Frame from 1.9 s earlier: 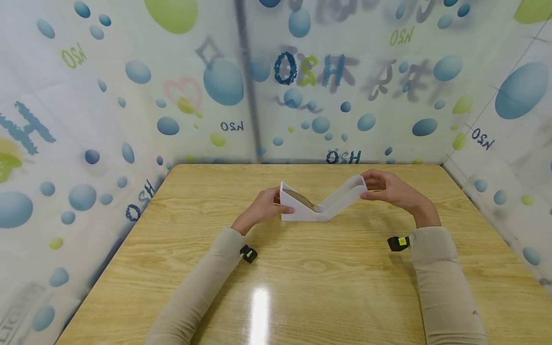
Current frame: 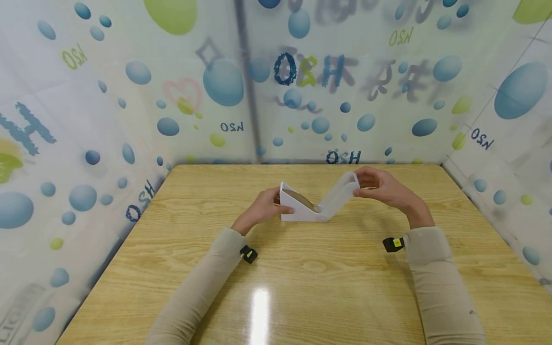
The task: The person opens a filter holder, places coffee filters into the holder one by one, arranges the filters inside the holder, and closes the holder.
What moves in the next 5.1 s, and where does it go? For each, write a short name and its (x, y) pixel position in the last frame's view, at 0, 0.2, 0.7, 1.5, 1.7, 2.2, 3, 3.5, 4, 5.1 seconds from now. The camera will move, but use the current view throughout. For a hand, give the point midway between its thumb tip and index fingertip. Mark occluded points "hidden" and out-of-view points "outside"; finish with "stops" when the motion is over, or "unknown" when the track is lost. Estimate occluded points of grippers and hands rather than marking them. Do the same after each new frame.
right hand: (347, 185) (346, 185) (344, 184) (341, 183) (341, 183) (339, 182) (335, 182) (333, 183) (330, 185) (324, 190)

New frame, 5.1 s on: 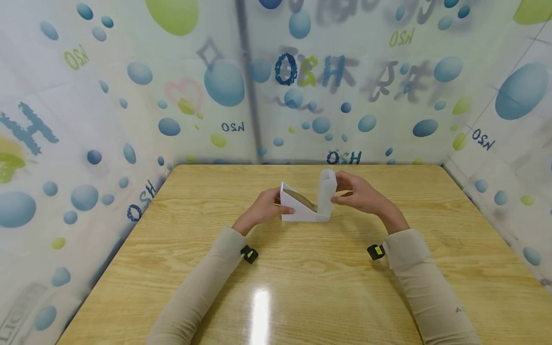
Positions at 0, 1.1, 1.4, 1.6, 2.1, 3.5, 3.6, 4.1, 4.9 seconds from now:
right hand: (324, 191) (321, 192) (320, 193) (319, 194) (317, 196) (314, 199) stops

